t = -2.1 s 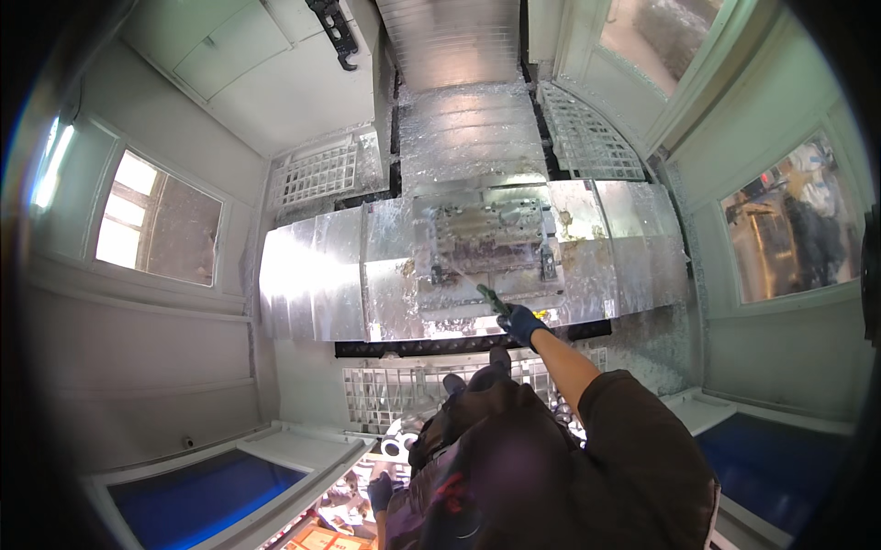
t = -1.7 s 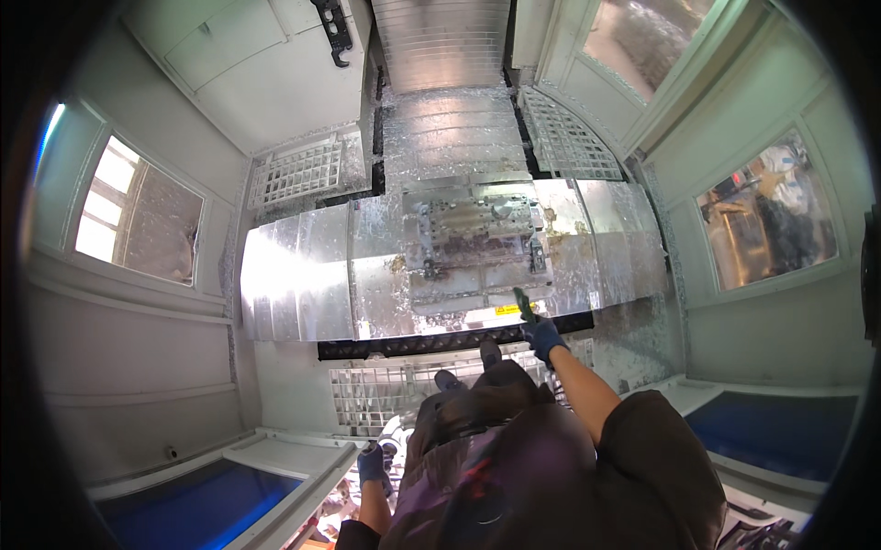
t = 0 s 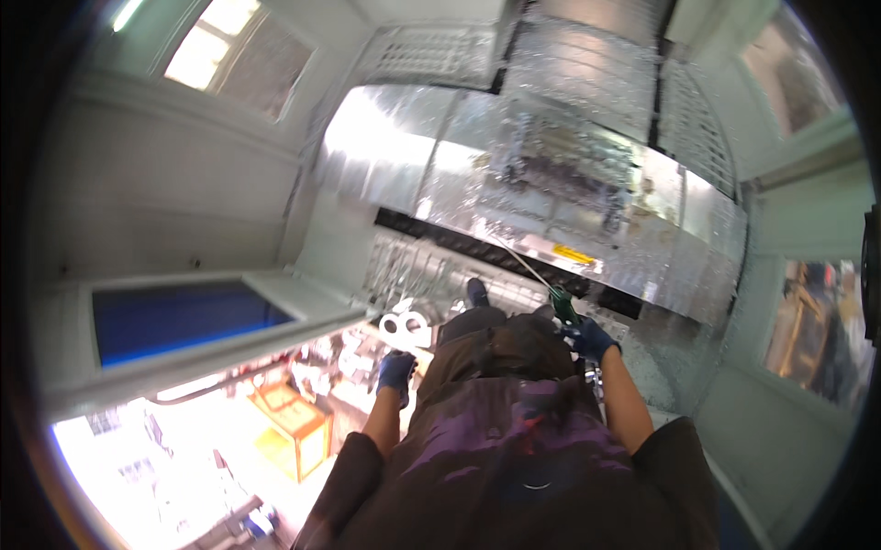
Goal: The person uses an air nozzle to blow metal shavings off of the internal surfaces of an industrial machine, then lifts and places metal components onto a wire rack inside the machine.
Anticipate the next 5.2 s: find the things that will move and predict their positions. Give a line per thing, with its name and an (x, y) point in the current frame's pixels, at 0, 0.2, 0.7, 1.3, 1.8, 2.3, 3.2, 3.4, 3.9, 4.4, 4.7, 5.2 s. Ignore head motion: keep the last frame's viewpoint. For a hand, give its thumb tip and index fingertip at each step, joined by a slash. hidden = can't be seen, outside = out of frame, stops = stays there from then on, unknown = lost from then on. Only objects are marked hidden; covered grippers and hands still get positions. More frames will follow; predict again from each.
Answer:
green air blow gun with long metal nozzle: (560, 301) (542, 343) (546, 333) (547, 333) (518, 341) (544, 317) (554, 314) (555, 313) (556, 311) (553, 298) (551, 291) (553, 291)
left hand: (406, 362)/(408, 364) (399, 379)/(405, 388) (410, 354)/(411, 357) (478, 197)/(491, 207) (504, 149)/(508, 158) (567, 174)/(567, 152) (590, 163)/(594, 159) (585, 177)/(592, 171) (576, 179)/(579, 165) (575, 171)/(577, 163) (564, 161)/(566, 159) (558, 154)/(564, 149)
right hand: (559, 336)/(558, 334) (552, 358)/(550, 351) (553, 349)/(554, 350) (543, 360)/(537, 348) (516, 358)/(513, 350) (542, 323)/(548, 313) (547, 292)/(553, 288) (547, 301)/(552, 296) (553, 314)/(556, 306) (551, 303)/(557, 295) stops

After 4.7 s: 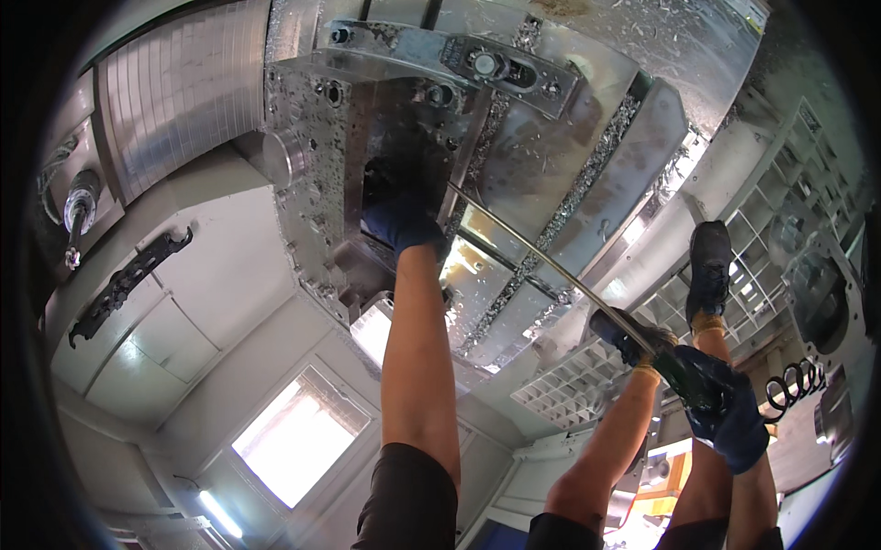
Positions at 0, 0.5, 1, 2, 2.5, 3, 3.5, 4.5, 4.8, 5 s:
green air blow gun with long metal nozzle: (684, 377) (687, 368) (681, 373) (690, 376) (702, 385) (727, 372) (765, 357) (738, 442) (726, 454) (684, 394)
handful of small metal bolts: hidden hidden hidden (420, 264) (448, 257) (470, 276) (505, 212) (485, 457) (499, 512) (504, 511)
left hand: (386, 166)/(382, 160) (369, 181)/(360, 164) (389, 176)/(377, 171) (435, 267)/(423, 242) (442, 263)/(433, 208) (452, 239)/(453, 221) (527, 212)/(505, 199) (459, 451)/(451, 427) (480, 508)/(467, 484) (488, 494)/(479, 488)
right hand: (694, 399)/(693, 355) (694, 386)/(693, 346) (690, 396)/(689, 354) (686, 408)/(690, 363) (699, 421)/(698, 376) (715, 411)/(721, 378) (735, 401)/(743, 385) (728, 475)/(735, 445) (719, 482)/(727, 449) (685, 431)/(696, 395)

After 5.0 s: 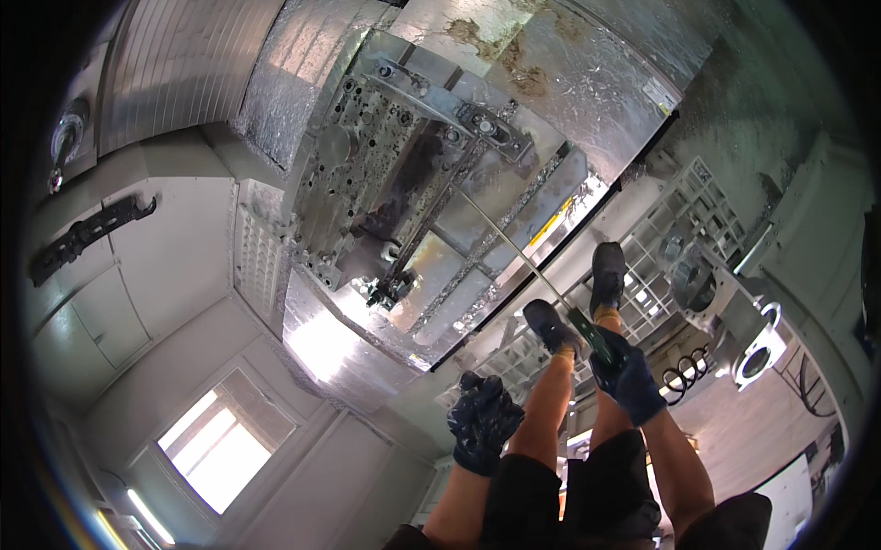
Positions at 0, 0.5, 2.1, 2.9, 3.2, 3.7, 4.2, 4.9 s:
green air blow gun with long metal nozzle: (589, 334) (556, 350) (512, 280) (489, 265) (502, 266) (495, 261) (508, 292) (558, 344)
handful of small metal bolts: (482, 403) (464, 436) hidden hidden hidden hidden hidden hidden
left hand: (468, 393)/(464, 382) (454, 419)/(457, 415) (505, 473)/(511, 479) (496, 477)/(499, 474) (489, 479)/(503, 475) (515, 486)/(507, 490) (503, 480)/(510, 474) (516, 480)/(520, 470)
right hand: (595, 361)/(598, 334) (566, 376)/(568, 352) (529, 309)/(529, 285) (510, 294)/(506, 276) (521, 292)/(518, 271) (518, 290)/(512, 268) (531, 323)/(521, 312) (561, 370)/(563, 350)

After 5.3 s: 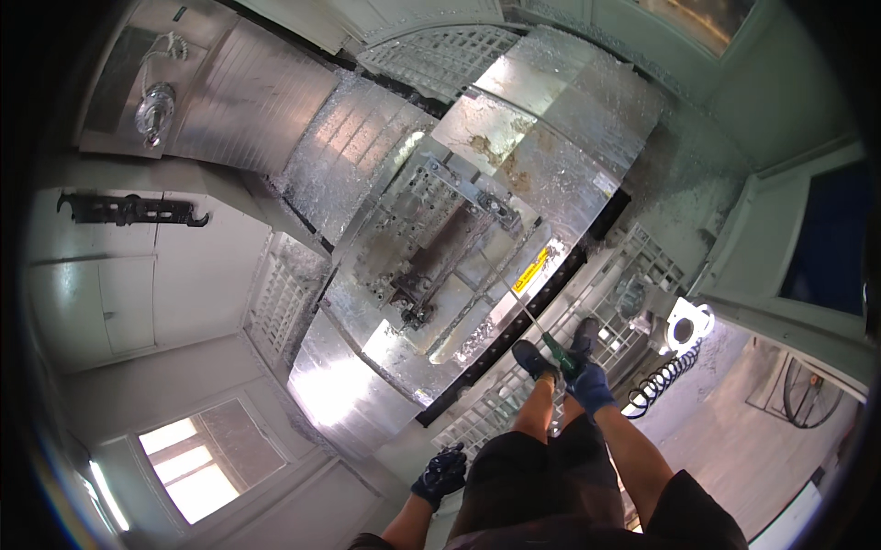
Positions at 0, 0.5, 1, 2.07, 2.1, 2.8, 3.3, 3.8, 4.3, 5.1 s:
green air blow gun with long metal nozzle: (559, 353) (570, 357) (518, 357) (598, 289) (598, 303) (603, 426) (661, 437) (646, 364) (684, 366) (619, 424)
handful of small metal bolts: hidden (432, 469) (447, 474) (476, 493) (474, 497) hidden hidden hidden (415, 530) (408, 533)
left hand: (451, 453)/(458, 449) (430, 457)/(436, 450) (449, 466)/(445, 447) (510, 493)/(499, 481) (508, 489)/(499, 477) (584, 544)/(596, 531) (683, 518)/(698, 493) (572, 524)/(584, 478) (414, 522)/(410, 481) (436, 501)/(414, 493)
right hand: (564, 371)/(568, 355) (582, 377)/(581, 354) (540, 370)/(535, 358) (620, 319)/(602, 308) (627, 338)/(603, 325) (596, 463)/(593, 409) (631, 452)/(619, 432) (626, 388)/(619, 360) (662, 390)/(658, 368) (655, 360)/(634, 333)

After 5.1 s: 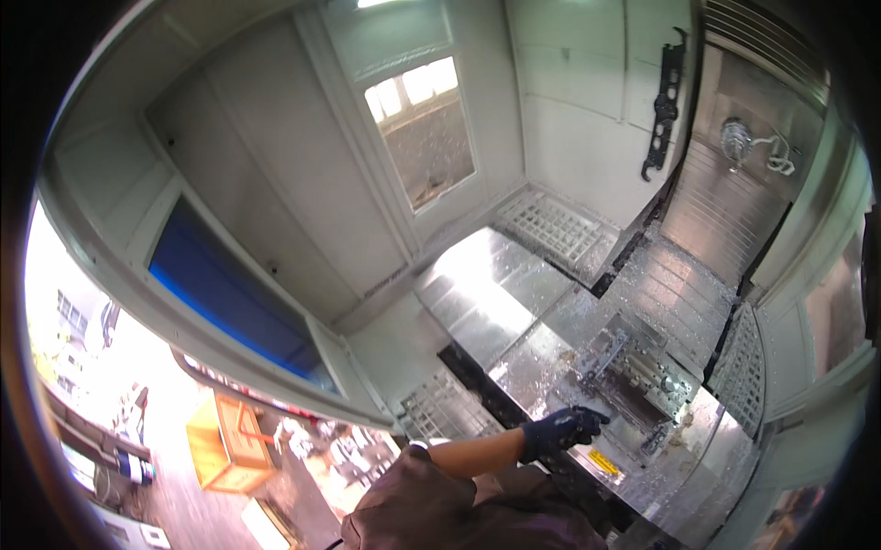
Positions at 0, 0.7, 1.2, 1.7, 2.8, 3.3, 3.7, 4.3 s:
green air blow gun with long metal nozzle: (638, 520) (608, 507) (605, 509) (615, 545) (617, 534) (614, 521) stops
handful of small metal bolts: (540, 420) (504, 406) (458, 382) (449, 388) (442, 407) (434, 400) (454, 412) (459, 416)
left hand: (585, 440)/(597, 428) (511, 382)/(523, 374) (458, 362)/(463, 349) (448, 361)/(454, 356) (449, 383)/(456, 369) (433, 380)/(439, 367) (445, 390)/(449, 374) (450, 400)/(456, 380)
right hand: (646, 530)/(653, 517) (589, 524)/(587, 513) (598, 527)/(599, 503) outside/(605, 548) (617, 546)/(617, 539) (612, 535)/(612, 526) (611, 533)/(616, 530) (604, 539)/(609, 531)

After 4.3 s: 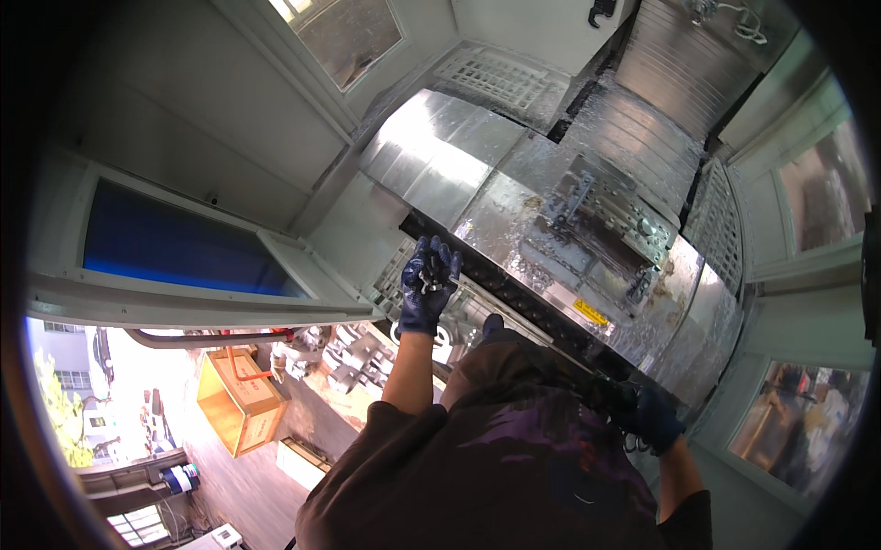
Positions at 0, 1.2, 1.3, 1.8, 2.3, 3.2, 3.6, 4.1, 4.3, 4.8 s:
handful of small metal bolts: (432, 279) (446, 269) (446, 270) (446, 271) (450, 273) (452, 281) stops
left hand: (419, 262)/(422, 239) (436, 253)/(444, 232) (435, 252)/(444, 231) (445, 256)/(448, 234) (439, 248)/(451, 240) (442, 251)/(454, 246) (444, 253)/(449, 250) (449, 252)/(452, 242) (450, 251)/(453, 241) (450, 255)/(457, 247)

